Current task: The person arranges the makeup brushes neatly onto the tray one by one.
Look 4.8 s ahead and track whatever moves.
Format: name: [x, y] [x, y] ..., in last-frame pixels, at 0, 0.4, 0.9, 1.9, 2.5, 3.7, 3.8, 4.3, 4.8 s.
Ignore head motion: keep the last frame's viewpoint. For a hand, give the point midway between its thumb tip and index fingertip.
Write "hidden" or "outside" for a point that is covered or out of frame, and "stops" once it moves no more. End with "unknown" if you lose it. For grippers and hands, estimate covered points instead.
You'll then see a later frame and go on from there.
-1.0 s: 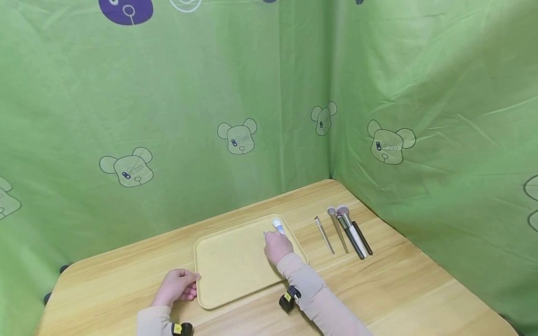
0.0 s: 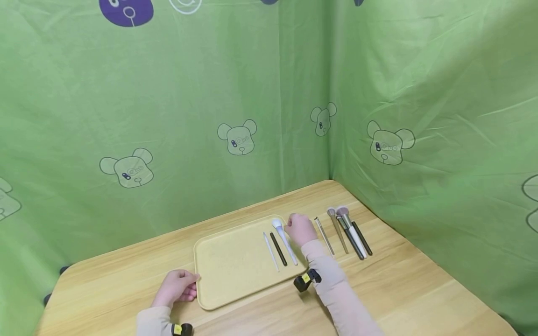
thin white brush with dark tip: [324, 235] [324, 235] [324, 235] [323, 234] [323, 234] [320, 231] [320, 231] [314, 225] [297, 225]
right hand: [300, 226] [316, 222] [332, 225] [336, 230] [336, 229] [333, 231] [332, 230] [326, 226] [312, 227]

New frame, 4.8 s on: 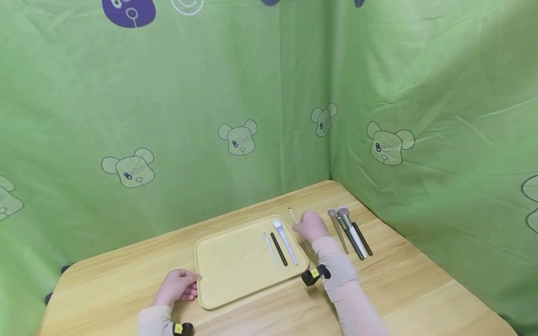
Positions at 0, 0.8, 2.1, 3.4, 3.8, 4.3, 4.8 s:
thin white brush with dark tip: [298, 225] [270, 238] [263, 247] stops
right hand: [312, 227] [285, 239] [275, 246] stops

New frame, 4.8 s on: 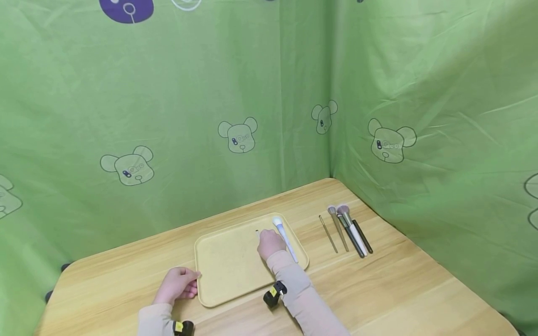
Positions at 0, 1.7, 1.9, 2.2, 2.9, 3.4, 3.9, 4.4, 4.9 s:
right hand: [276, 244] [280, 237] [286, 231] [298, 225] [326, 221] [337, 226] stops

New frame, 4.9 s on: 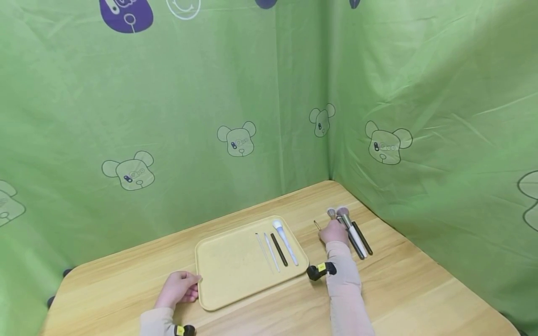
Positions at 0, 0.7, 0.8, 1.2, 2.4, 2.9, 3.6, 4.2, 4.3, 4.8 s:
thin bronze makeup brush: [324, 235] [319, 228] [317, 225] [308, 222] [268, 232] [259, 244] [258, 253] stops
right hand: [336, 231] [332, 222] [329, 222] [317, 221] [281, 232] [271, 242] [269, 246] stops

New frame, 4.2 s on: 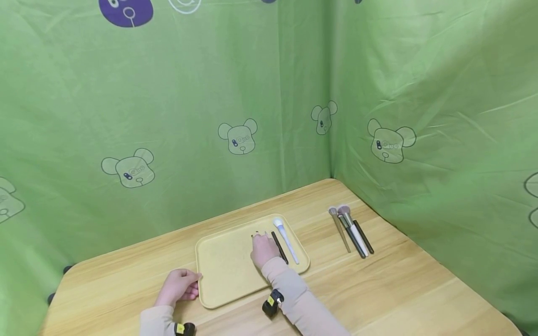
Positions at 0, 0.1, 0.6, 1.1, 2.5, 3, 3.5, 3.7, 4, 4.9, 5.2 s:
right hand: [269, 247] [269, 247] [270, 248] [271, 246] [271, 246] [277, 238] [291, 230] [294, 227] [307, 224] [343, 219] [347, 216]

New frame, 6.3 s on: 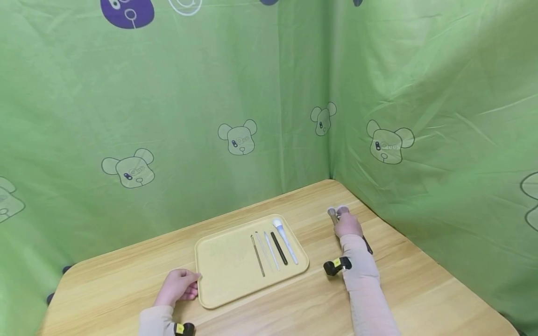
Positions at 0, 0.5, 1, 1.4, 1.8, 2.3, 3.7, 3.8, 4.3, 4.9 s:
bronze brush with fluffy gray head: [338, 229] [334, 229] [333, 228] [331, 227] [325, 225] [312, 223] [256, 241] [253, 244] [245, 252] [248, 255]
right hand: [349, 218] [347, 224] [345, 226] [343, 225] [336, 224] [323, 222] [271, 241] [268, 243] [259, 251] [261, 253]

